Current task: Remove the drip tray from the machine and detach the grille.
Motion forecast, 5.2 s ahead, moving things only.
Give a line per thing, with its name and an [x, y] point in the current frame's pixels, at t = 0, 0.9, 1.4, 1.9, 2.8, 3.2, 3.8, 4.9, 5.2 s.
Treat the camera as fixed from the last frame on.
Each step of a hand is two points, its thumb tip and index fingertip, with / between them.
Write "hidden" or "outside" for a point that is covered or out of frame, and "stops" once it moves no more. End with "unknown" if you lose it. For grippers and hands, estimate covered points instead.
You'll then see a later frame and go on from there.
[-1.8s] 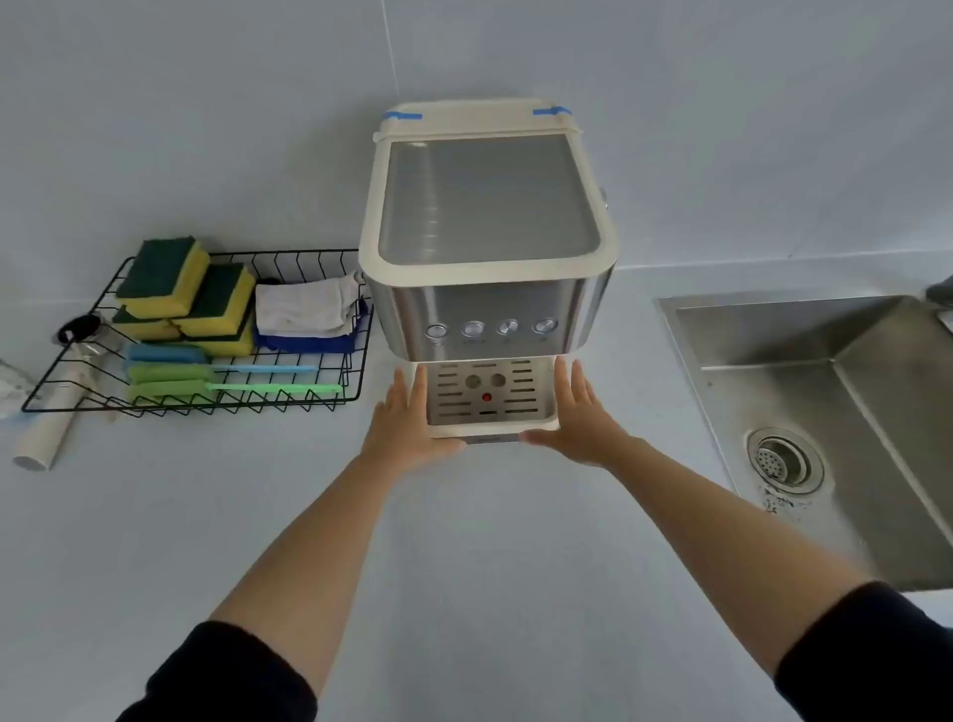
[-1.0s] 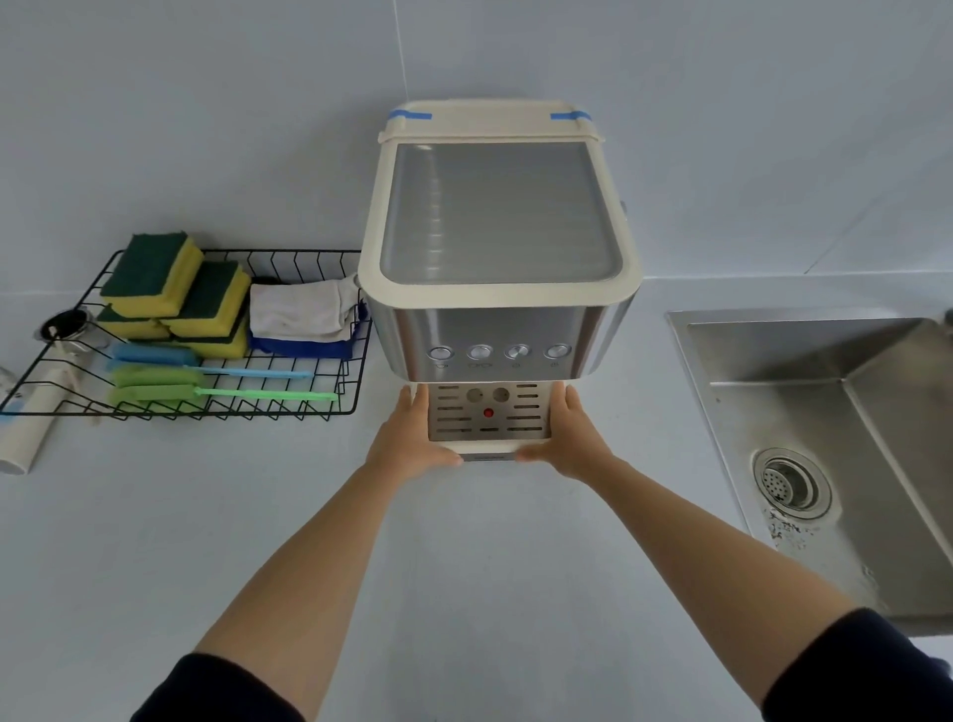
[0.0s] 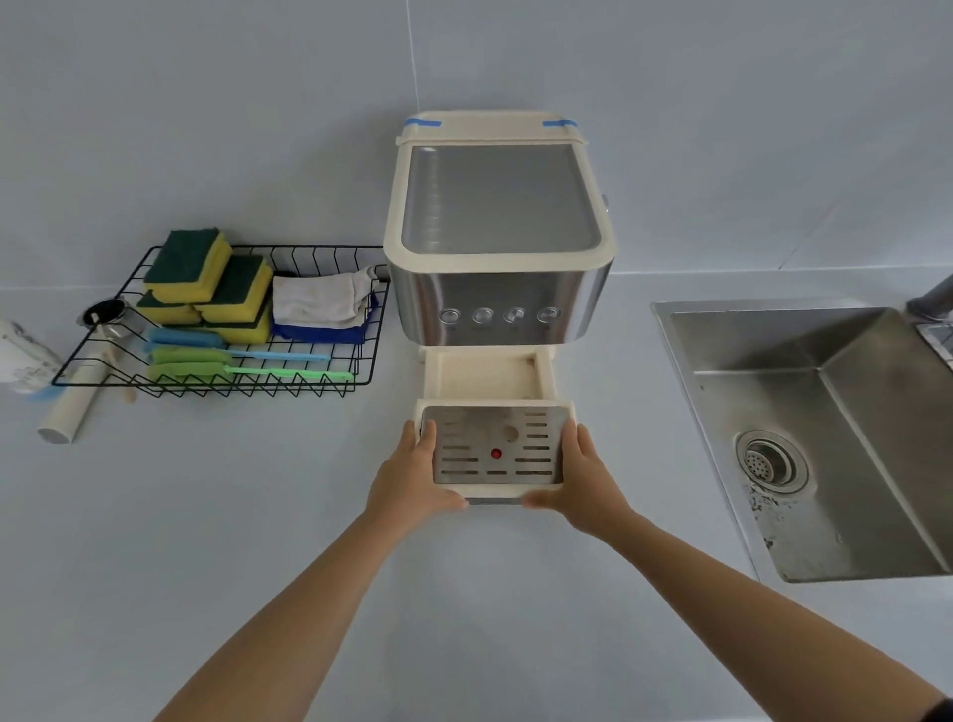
cream drip tray with red float: [496, 451] [491, 558] stops
slotted metal grille: [496, 445] [490, 552] [491, 555] [490, 555] [493, 556] [511, 531] [624, 457] [633, 462] [639, 463]
left hand: [468, 500]/[429, 413] [462, 615]/[418, 509] [464, 612]/[426, 513] [483, 595]/[482, 515] [485, 591]/[487, 532] [506, 567]/[506, 507] [619, 487]/[601, 451] [619, 482]/[610, 425] [597, 482]/[582, 415]
right hand: [517, 494]/[547, 415] [519, 611]/[565, 503] [519, 617]/[568, 508] [512, 583]/[511, 518] [504, 596]/[502, 537] [527, 565]/[519, 508] [644, 498]/[629, 447] [649, 488]/[642, 420] [626, 494]/[635, 411]

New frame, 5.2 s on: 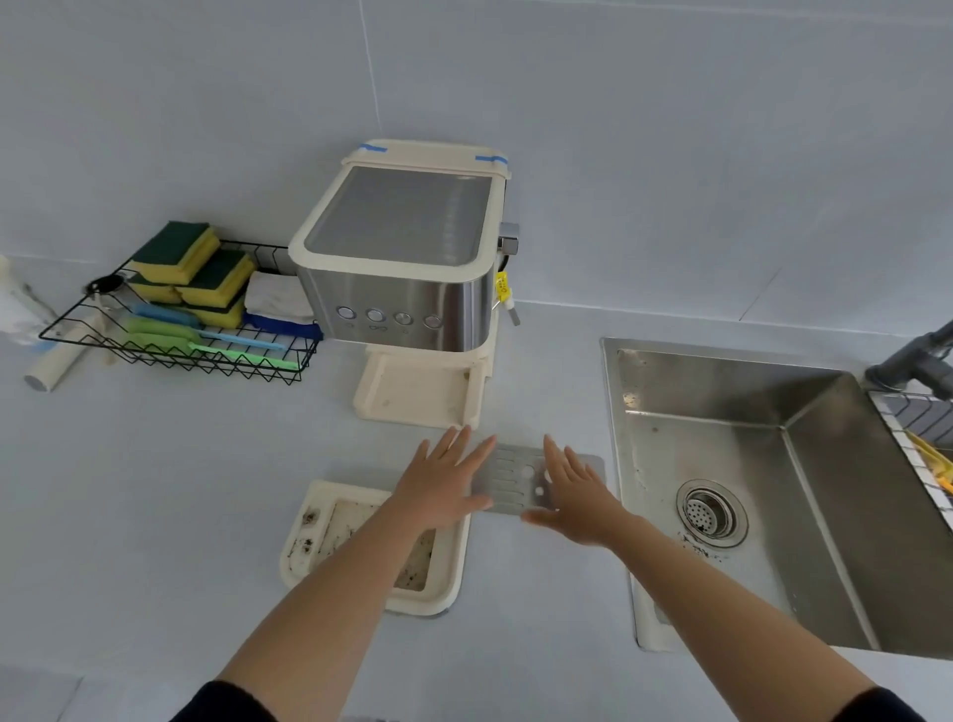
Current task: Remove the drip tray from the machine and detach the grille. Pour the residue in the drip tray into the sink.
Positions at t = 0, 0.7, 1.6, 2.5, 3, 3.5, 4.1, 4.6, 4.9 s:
cream drip tray with red float: [366, 540] [366, 540] [374, 544] [438, 506] [564, 493] [742, 473] [826, 460] [824, 435] [818, 438]
left hand: [492, 493]/[493, 429] [336, 556]/[305, 452] [321, 600]/[324, 497] [387, 551]/[392, 465] [514, 534]/[508, 448] [703, 517]/[678, 429] [792, 480]/[762, 408] [793, 420]/[748, 375] [792, 400]/[741, 391]
right hand: [516, 509]/[545, 433] [407, 570]/[466, 470] [389, 611]/[467, 492] [456, 570]/[522, 469] [587, 558]/[640, 461] [781, 541]/[792, 446] [865, 517]/[857, 459] [859, 460]/[853, 457] [854, 444]/[885, 479]

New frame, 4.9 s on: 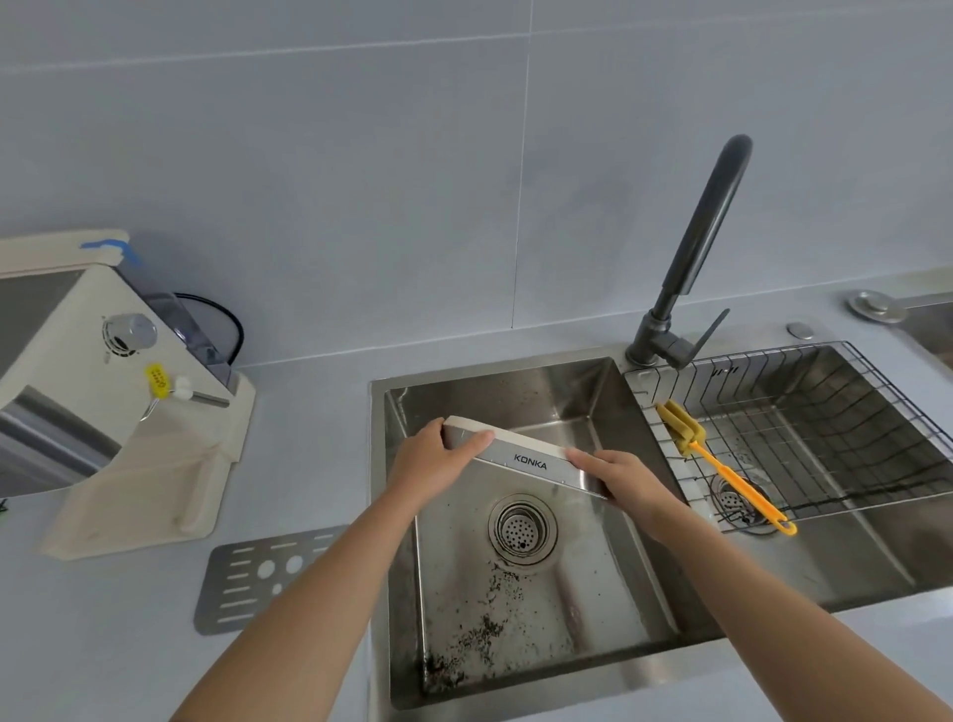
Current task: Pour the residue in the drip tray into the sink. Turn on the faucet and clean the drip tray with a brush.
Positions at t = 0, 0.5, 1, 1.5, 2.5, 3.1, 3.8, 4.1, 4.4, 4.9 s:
cream drip tray with red float: [526, 457] [521, 493] [526, 437] [534, 445] [509, 455] [541, 423] [614, 426] [612, 425] [598, 415] [586, 403]
left hand: [488, 427]/[463, 421] [484, 454]/[453, 491] [486, 404]/[453, 454] [491, 414]/[457, 463] [468, 437]/[445, 470] [504, 460]/[466, 388] [536, 408]/[556, 422] [541, 412]/[555, 421] [528, 406]/[543, 413] [518, 394]/[532, 401]
right hand: [563, 451]/[592, 481] [555, 466]/[571, 509] [568, 420]/[596, 436] [579, 423]/[610, 434] [572, 424]/[592, 438] [618, 428]/[603, 437] [686, 415]/[675, 402] [679, 412]/[671, 398] [679, 360]/[673, 363] [706, 296]/[705, 330]

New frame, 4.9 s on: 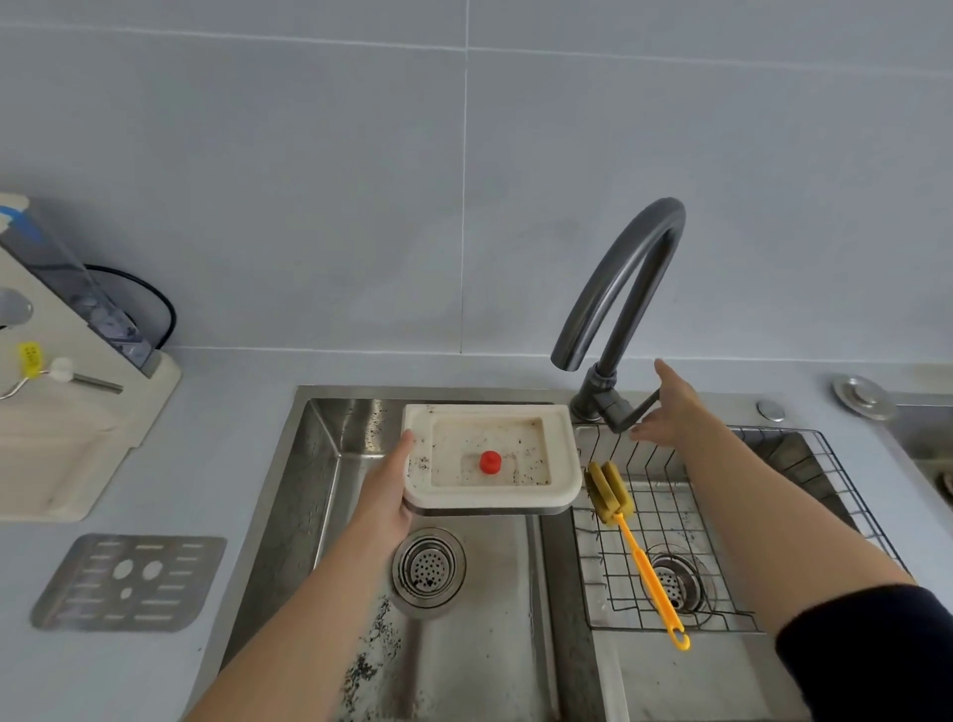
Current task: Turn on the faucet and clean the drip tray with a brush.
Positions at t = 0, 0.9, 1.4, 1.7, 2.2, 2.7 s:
cream drip tray with red float: [490, 457] [495, 459] [493, 463] [493, 468] [493, 476] [488, 490]
sponge brush with orange handle: [633, 548] [633, 548] [633, 548] [633, 548] [631, 547] [661, 539]
left hand: [417, 435]/[433, 444] [419, 436]/[437, 444] [417, 440]/[435, 449] [419, 442]/[434, 452] [419, 449]/[434, 458] [414, 462]/[429, 470]
right hand: [648, 362]/[650, 396] [630, 398]/[646, 402] [652, 396]/[646, 395] [654, 395]/[639, 408] [625, 565]/[631, 562] [674, 570]/[655, 559]

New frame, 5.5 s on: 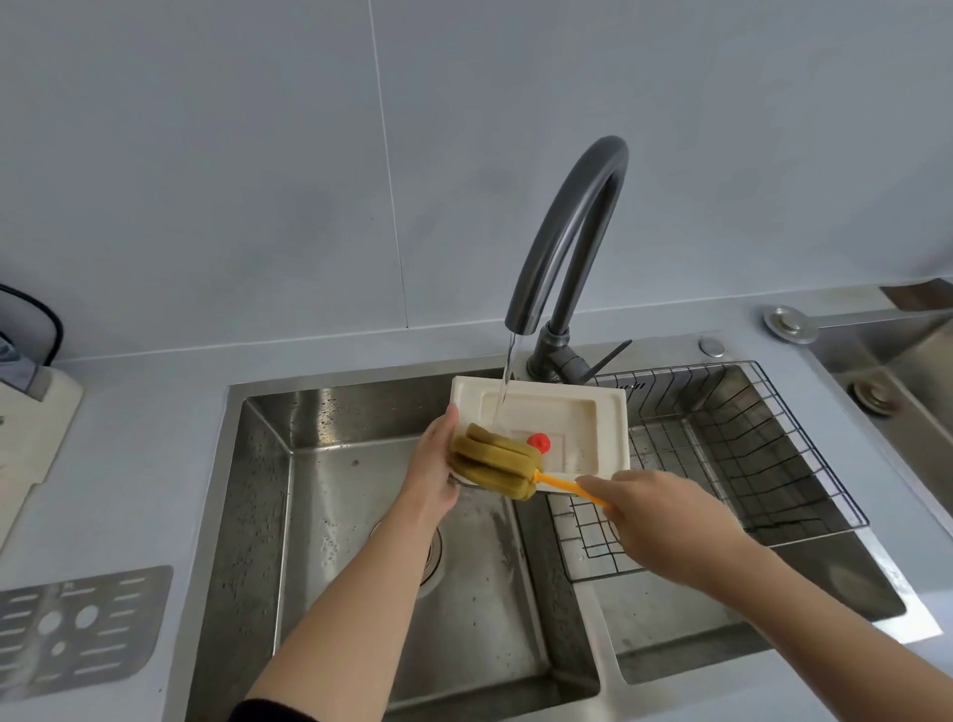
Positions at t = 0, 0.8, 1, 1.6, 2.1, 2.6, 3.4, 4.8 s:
cream drip tray with red float: [541, 436] [510, 434] [494, 437] [471, 445] [441, 431] [433, 428] [492, 441] [424, 421]
sponge brush with orange handle: [558, 482] [535, 478] [541, 473] [512, 442] [519, 442] [536, 476] [562, 451] [559, 448]
left hand: [456, 398]/[475, 422] [424, 405]/[445, 417] [412, 408]/[426, 417] [391, 415]/[401, 418] [360, 402]/[373, 404] [358, 400]/[360, 403] [409, 407]/[422, 405] [337, 403]/[349, 400]
right hand: [614, 500]/[572, 476] [579, 491]/[553, 485] [593, 477]/[568, 479] [553, 439]/[510, 417] [575, 439]/[520, 418] [584, 465]/[556, 475] [596, 438]/[553, 424] [603, 433]/[553, 422]

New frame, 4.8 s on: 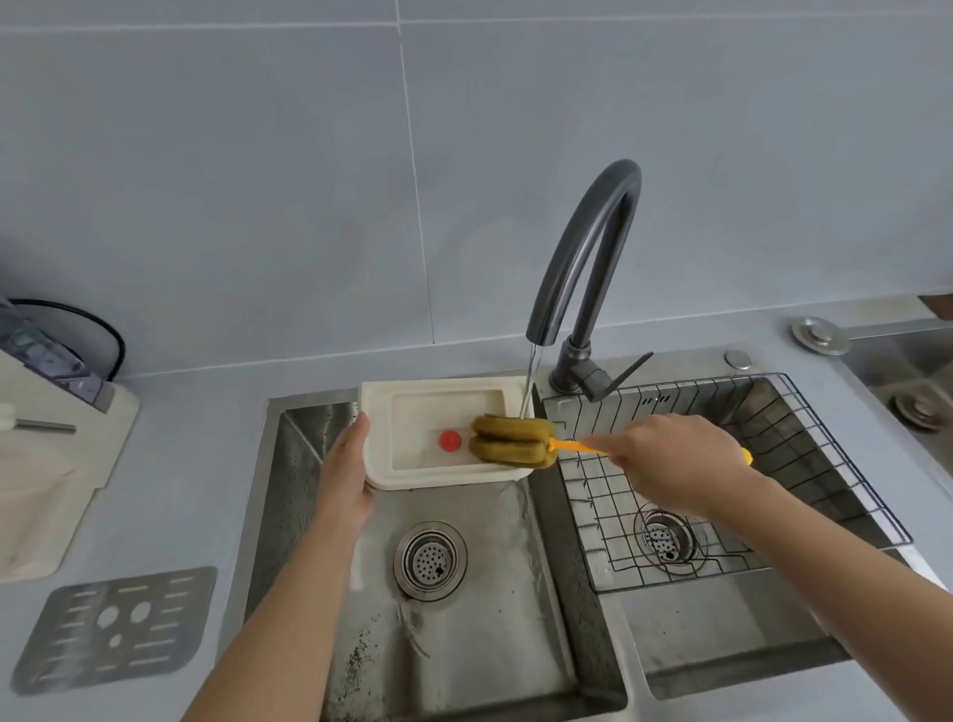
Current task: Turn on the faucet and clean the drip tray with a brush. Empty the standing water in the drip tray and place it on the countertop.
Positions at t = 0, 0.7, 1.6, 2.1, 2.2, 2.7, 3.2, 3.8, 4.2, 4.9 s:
cream drip tray with red float: [450, 432] [461, 445] [474, 446] [472, 448] [471, 446] [471, 446] [458, 454] [442, 459] [446, 473] [450, 473]
sponge brush with orange handle: [575, 445] [681, 489] [645, 509] stops
left hand: [368, 414]/[379, 411] [378, 429]/[399, 429] [394, 431]/[409, 438] [391, 434]/[409, 436] [390, 434]/[409, 437] [389, 431]/[408, 434] [372, 431]/[392, 439] [352, 439]/[367, 433] [405, 541]/[381, 436] [398, 461]/[386, 507]
right hand: [624, 441]/[574, 431] [696, 506]/[679, 480] [628, 508]/[642, 492] [580, 373]/[638, 364] [577, 372]/[635, 363] [574, 373]/[625, 352] [507, 524]/[539, 400] [481, 529]/[514, 414] [489, 535]/[498, 451] [497, 452]/[526, 439]

